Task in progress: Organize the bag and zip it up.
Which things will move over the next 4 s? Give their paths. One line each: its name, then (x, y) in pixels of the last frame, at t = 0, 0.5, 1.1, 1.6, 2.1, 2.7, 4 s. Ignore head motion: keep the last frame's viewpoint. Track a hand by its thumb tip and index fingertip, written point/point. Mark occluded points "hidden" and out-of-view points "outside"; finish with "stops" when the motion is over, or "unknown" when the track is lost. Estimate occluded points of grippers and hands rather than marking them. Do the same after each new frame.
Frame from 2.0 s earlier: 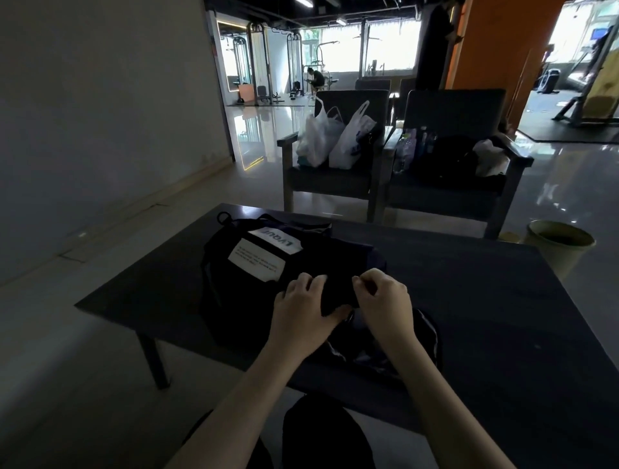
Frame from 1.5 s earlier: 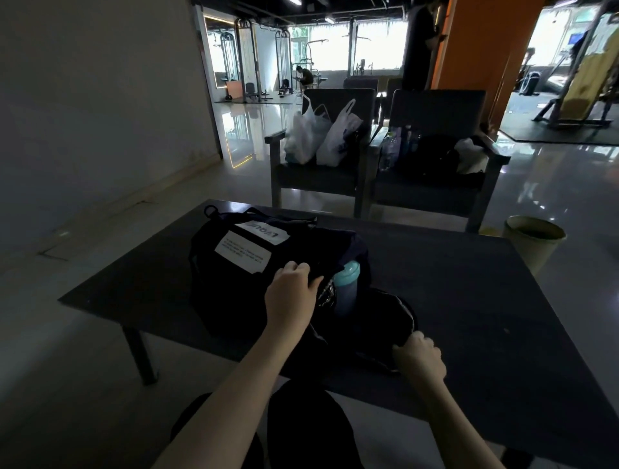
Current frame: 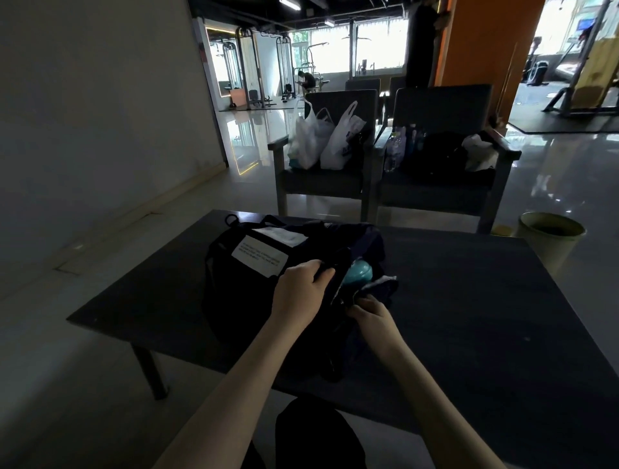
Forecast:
left hand: (330, 266)/(328, 273) (374, 303)/(350, 278) (346, 286)/(343, 285) (340, 284)/(335, 283) stops
right hand: (345, 309)/(345, 314) (378, 305)/(362, 299) (388, 318)/(388, 310) (388, 310)/(389, 308) (390, 302)/(389, 297) (392, 309)/(390, 313) (391, 311)/(386, 311)

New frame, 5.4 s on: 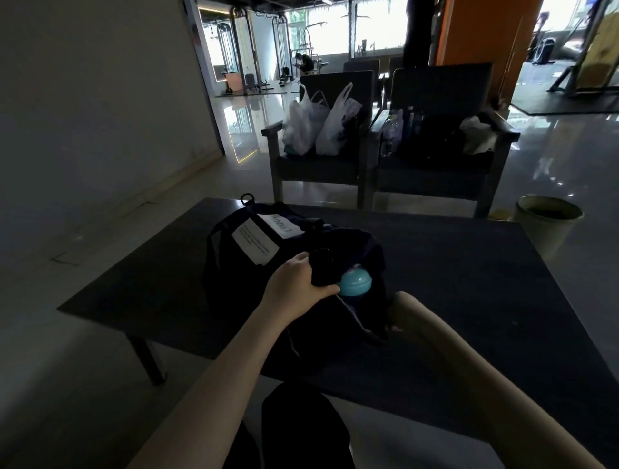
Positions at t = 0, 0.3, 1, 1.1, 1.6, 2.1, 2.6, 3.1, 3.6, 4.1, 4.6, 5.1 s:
left hand: (339, 284)/(326, 253) (335, 277)/(322, 256) (360, 315)/(384, 272) (362, 310)/(370, 299) (366, 286)/(361, 276) (368, 285)/(364, 259) (369, 287)/(363, 279) (353, 277)/(354, 279) (359, 272)/(360, 270) (356, 281)/(354, 255) (352, 257)/(341, 267) (360, 260)/(351, 264)

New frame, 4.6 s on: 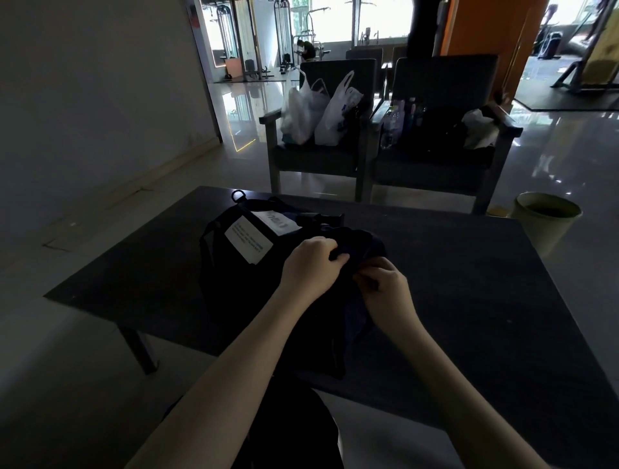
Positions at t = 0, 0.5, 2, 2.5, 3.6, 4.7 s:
black duffel bag with white labels: (292, 276) (293, 275) (295, 276) (293, 280) (293, 266) (292, 262)
left hand: (346, 252)/(334, 261) (354, 254)/(345, 259) (337, 303)/(326, 295) (335, 312)/(324, 304) (320, 312)/(317, 310) (321, 333)/(319, 337)
right hand: (358, 276)/(353, 270) (362, 271)/(355, 268) (381, 269)/(381, 255) (344, 292)/(339, 285) (330, 283)/(328, 277) (332, 278)/(324, 276)

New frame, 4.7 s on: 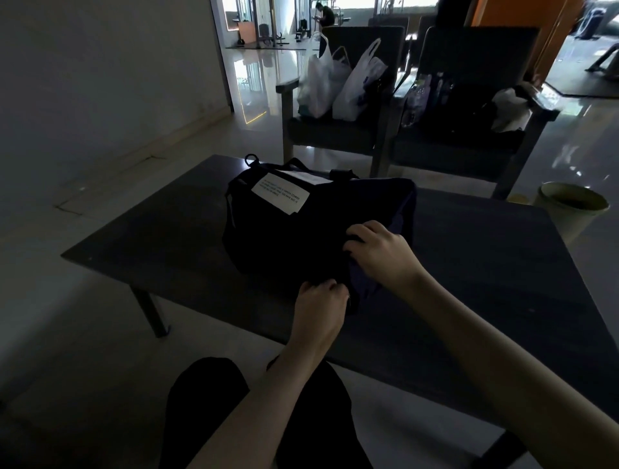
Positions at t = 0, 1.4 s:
left hand: (341, 309)/(340, 313) (338, 313)/(332, 299)

